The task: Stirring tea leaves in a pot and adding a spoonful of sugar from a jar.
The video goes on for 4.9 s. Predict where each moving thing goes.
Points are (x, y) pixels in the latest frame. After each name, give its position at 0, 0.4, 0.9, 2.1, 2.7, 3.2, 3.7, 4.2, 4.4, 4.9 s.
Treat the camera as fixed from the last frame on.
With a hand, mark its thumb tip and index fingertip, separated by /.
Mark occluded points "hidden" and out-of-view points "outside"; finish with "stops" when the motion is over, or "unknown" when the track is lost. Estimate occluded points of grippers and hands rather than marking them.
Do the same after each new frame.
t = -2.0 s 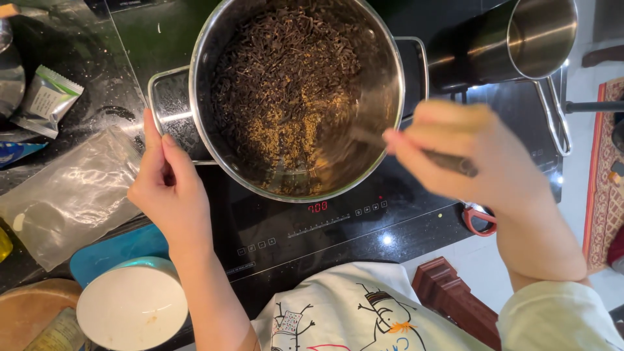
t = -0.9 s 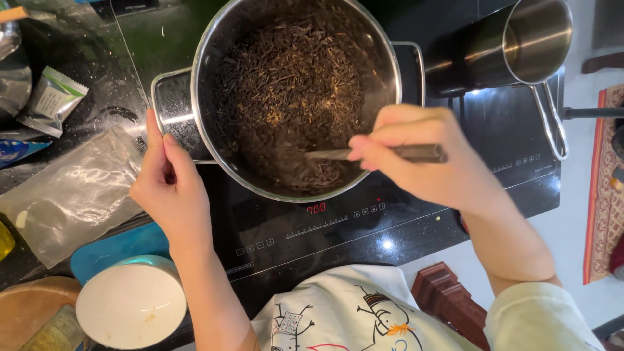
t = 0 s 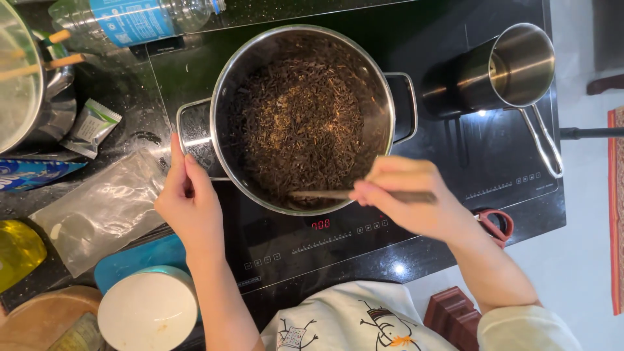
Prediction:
pair of dark wooden chopsticks: (363, 195) (395, 125) (367, 191) (327, 169) (375, 126) (356, 166) (367, 165) (376, 146) (365, 195) (381, 112)
left hand: (190, 159)/(172, 136) (180, 158)/(162, 135) (171, 150)/(152, 126) (172, 151)/(154, 125) (175, 149)/(157, 124) (173, 150)/(154, 125) (173, 158)/(154, 133) stops
right hand: (362, 190)/(358, 196) (407, 121)/(398, 121) (383, 183)/(368, 188) (328, 176)/(316, 173) (381, 137)/(371, 131) (363, 173)/(353, 163) (372, 170)/(361, 169) (379, 147)/(375, 143) (370, 197)/(362, 192) (386, 113)/(377, 109)

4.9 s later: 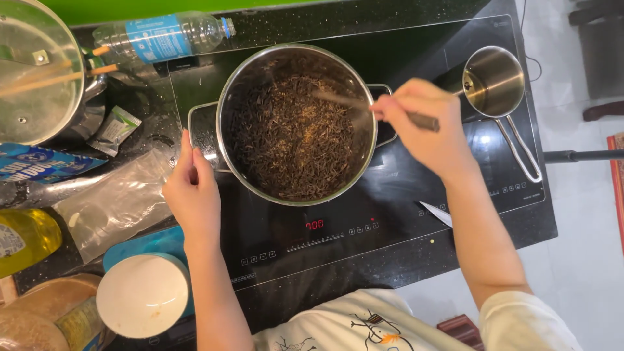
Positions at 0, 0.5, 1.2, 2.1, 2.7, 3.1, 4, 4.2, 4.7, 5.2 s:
pair of dark wooden chopsticks: (375, 108) (322, 164) (313, 96) (345, 97) (368, 181) (360, 135) (298, 130) (335, 94) (315, 147) (369, 133)
right hand: (380, 108)/(372, 106) (313, 160)/(315, 167) (302, 97)/(302, 99) (338, 98)/(333, 97) (380, 168)/(371, 174) (369, 122)/(359, 126) (299, 150)/(285, 142) (319, 100)/(324, 99) (304, 140)/(299, 154) (356, 118)/(356, 127)

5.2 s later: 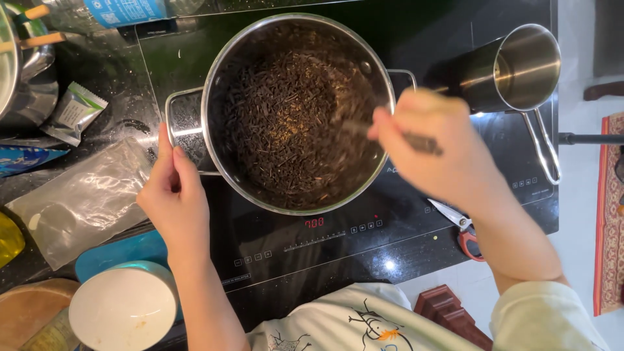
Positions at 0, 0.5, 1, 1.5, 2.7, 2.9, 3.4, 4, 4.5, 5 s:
pair of dark wooden chopsticks: (392, 137) (360, 107) (387, 206) (325, 80) (373, 143) (325, 119) (374, 174) (366, 146) (375, 96) (383, 86)
right hand: (378, 117)/(375, 127) (370, 120)/(361, 109) (404, 194)/(388, 199) (318, 83)/(314, 81) (357, 119)/(361, 141) (323, 97)/(319, 118) (374, 155)/(368, 163) (357, 137)/(350, 135) (370, 88)/(366, 87) (381, 85)/(378, 80)

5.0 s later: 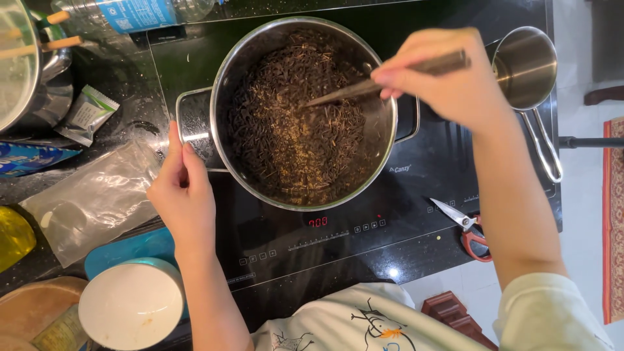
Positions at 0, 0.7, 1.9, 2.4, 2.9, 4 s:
pair of dark wooden chopsticks: (384, 83) (373, 126) (371, 164) (361, 162) (365, 175) (357, 185)
right hand: (382, 82)/(379, 77) (378, 128)/(370, 117) (378, 174)/(370, 166) (365, 175)/(358, 162) (372, 186)/(366, 176) (361, 197)/(355, 187)

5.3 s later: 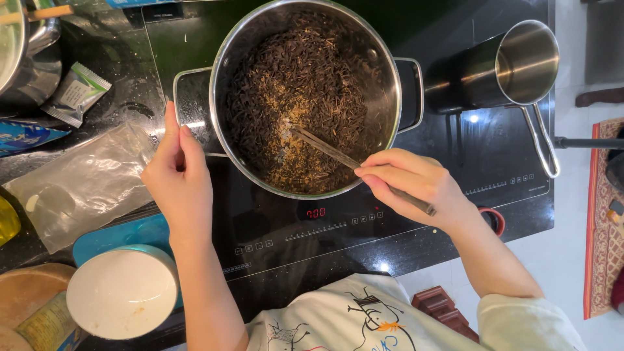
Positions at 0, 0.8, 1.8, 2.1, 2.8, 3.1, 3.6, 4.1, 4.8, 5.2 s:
pair of dark wooden chopsticks: (363, 170) (354, 189) (357, 174) (362, 168) (371, 156) (355, 196) (371, 160) (292, 119) (361, 151) (323, 40)
left hand: (186, 131)/(169, 105) (184, 131)/(169, 104) (184, 130)/(167, 104) (184, 131)/(166, 102) (181, 128)/(164, 99) (179, 127)/(163, 98) stops
right hand: (367, 180)/(363, 173) (359, 194)/(355, 186) (364, 181)/(359, 172) (366, 181)/(361, 174) (369, 170)/(365, 161) (361, 201)/(356, 196) (379, 165)/(376, 162) (287, 143)/(278, 139) (338, 140)/(343, 154) (312, 12)/(310, 35)

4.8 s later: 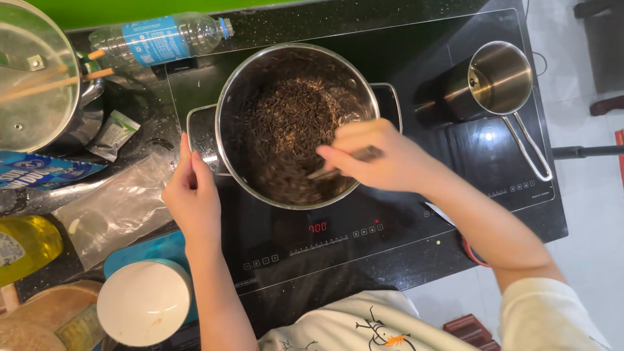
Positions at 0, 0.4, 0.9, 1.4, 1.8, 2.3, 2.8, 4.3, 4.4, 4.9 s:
pair of dark wooden chopsticks: (345, 164) (305, 78) (360, 155) (348, 172) (348, 203) (364, 141) (310, 127) (373, 127) (375, 146) (334, 149)
right hand: (323, 156)/(331, 168) (293, 59)/(295, 76) (361, 138)/(358, 152) (351, 170)/(341, 172) (361, 205)/(351, 202) (381, 136)/(370, 138) (315, 137)/(306, 130) (366, 110)/(366, 121) (368, 129)/(367, 140) (342, 168)/(333, 147)

